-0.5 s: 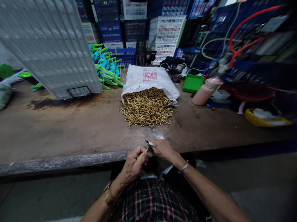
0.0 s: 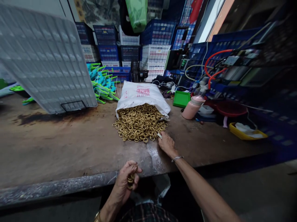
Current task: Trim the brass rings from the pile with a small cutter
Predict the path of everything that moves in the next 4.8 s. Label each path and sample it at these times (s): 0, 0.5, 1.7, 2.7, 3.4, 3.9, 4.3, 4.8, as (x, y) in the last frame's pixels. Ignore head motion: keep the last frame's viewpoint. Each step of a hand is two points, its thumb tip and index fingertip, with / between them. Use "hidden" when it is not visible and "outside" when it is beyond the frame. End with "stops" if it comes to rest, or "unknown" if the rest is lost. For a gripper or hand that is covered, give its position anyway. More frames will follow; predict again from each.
small white-handled cutter: (160, 136) (159, 142) (144, 155) (140, 163) (159, 138) (155, 146) (145, 160) (145, 159)
brass ring: hidden (154, 144) (138, 162) (135, 162) hidden hidden hidden hidden
brass ring: hidden hidden hidden hidden hidden (150, 149) (138, 162) (138, 163)
right hand: (161, 137)/(160, 136) (157, 143)/(155, 143) (138, 158)/(141, 164) (140, 166)/(137, 169) (161, 140)/(161, 138) (153, 147)/(152, 147) (140, 160)/(138, 161) (139, 158)/(140, 163)

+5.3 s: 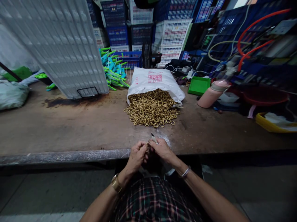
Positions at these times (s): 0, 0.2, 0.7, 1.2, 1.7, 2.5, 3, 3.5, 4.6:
small white-handled cutter: (155, 139) (154, 138) (154, 139) (151, 146) (160, 136) (165, 124) (163, 140) (159, 144) (156, 147)
handful of brass rings: (144, 156) (144, 157) (144, 157) (148, 160) (154, 165) hidden hidden hidden hidden
brass ring: (148, 144) (148, 148) (148, 149) (147, 145) (157, 157) hidden hidden hidden hidden
brass ring: hidden hidden hidden hidden hidden hidden (156, 142) (152, 147) (152, 144)
left hand: (148, 144)/(149, 148) (148, 145)/(149, 147) (148, 145)/(148, 149) (147, 143)/(147, 147) (155, 156)/(155, 161) unknown
right hand: (149, 141)/(151, 147) (149, 142)/(149, 145) (149, 142)/(149, 146) (153, 149)/(149, 149) (162, 139)/(159, 138) (167, 125)/(166, 125) (158, 140)/(158, 140) (154, 143)/(155, 147) (156, 148)/(154, 151)

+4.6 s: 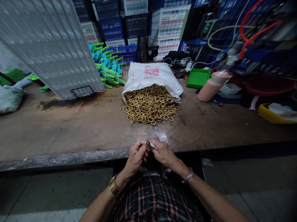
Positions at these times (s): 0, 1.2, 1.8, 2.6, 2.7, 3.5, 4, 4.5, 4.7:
small white-handled cutter: (153, 146) (148, 145) (149, 147) (166, 116) (167, 117) (153, 138) (154, 137) (148, 144) (147, 145)
brass ring: (148, 144) (144, 144) (144, 148) (142, 154) (142, 154) hidden hidden hidden hidden
left hand: (147, 144)/(148, 148) (145, 145)/(144, 150) (144, 150)/(144, 156) (143, 144)/(145, 149) (143, 144)/(144, 150) (147, 143)/(147, 147) (145, 144)/(147, 148) (144, 143)/(144, 146) (143, 143)/(144, 148)
right hand: (153, 147)/(151, 150) (153, 149)/(148, 148) (153, 149)/(149, 149) (167, 118)/(167, 117) (167, 119)/(167, 118) (146, 140)/(148, 142) (149, 139)/(150, 143) (151, 147)/(147, 146) (152, 148)/(147, 146)

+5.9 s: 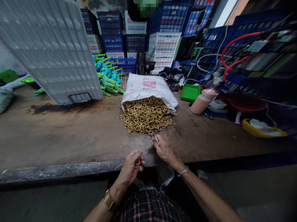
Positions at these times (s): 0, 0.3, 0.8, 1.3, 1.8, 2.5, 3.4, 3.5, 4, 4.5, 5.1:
small white-handled cutter: (157, 141) (146, 151) (147, 148) (148, 148) (144, 155) (150, 142) (156, 138) (155, 138) (152, 142) (151, 144) (147, 151)
brass ring: (153, 142) (142, 152) (141, 154) (141, 155) (140, 153) (142, 157) (136, 163) hidden hidden hidden hidden
brass ring: hidden hidden hidden hidden hidden hidden (152, 139) (149, 143) (145, 149) stops
left hand: (141, 152)/(141, 154) (141, 151)/(143, 156) (142, 155)/(144, 158) (140, 154)/(142, 160) (140, 153)/(140, 158) (141, 158)/(143, 164) (141, 150)/(140, 153) (143, 149)/(142, 147) (144, 148)/(146, 150) (145, 148)/(146, 153) (142, 147)/(143, 152)
right hand: (155, 140)/(154, 141) (144, 152)/(142, 152) (142, 150)/(144, 157) (142, 150)/(144, 155) (147, 158)/(144, 160) (152, 144)/(150, 143) (153, 138)/(153, 141) (151, 142)/(151, 144) (147, 145)/(147, 148) (146, 146)/(147, 151) (148, 152)/(146, 155)

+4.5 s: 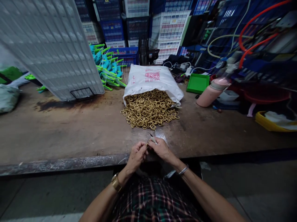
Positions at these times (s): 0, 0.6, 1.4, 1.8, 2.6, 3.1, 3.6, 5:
small white-handled cutter: (154, 139) (150, 146) (150, 136) (154, 126) (156, 134) (153, 137) stops
brass ring: (148, 145) (145, 144) (147, 148) (139, 156) hidden hidden hidden hidden
brass ring: hidden hidden hidden hidden (150, 139) (147, 146) (146, 144) (147, 148)
left hand: (148, 144)/(149, 148) (145, 143)/(145, 148) (146, 148)/(146, 154) (142, 145)/(143, 147) (144, 142)/(144, 141) (146, 145)/(148, 145) (146, 144)/(145, 148) (146, 147)/(146, 152)
right hand: (148, 141)/(150, 146) (150, 147)/(149, 150) (153, 139)/(151, 137) (153, 126)/(155, 126) (151, 138)/(151, 139) (148, 144)/(148, 143) (146, 141)/(148, 144) (155, 141)/(151, 138)

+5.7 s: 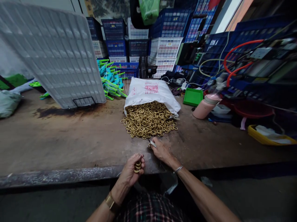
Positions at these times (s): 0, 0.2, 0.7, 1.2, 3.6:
small white-handled cutter: (152, 143) (152, 149) (149, 151) (152, 152) (181, 132)
brass ring: (149, 146) (145, 153) (143, 156) (145, 155) hidden
right hand: (152, 145)/(152, 144) (148, 150)/(148, 151) (144, 152)/(147, 157) (148, 151)/(149, 157) (177, 131)/(177, 130)

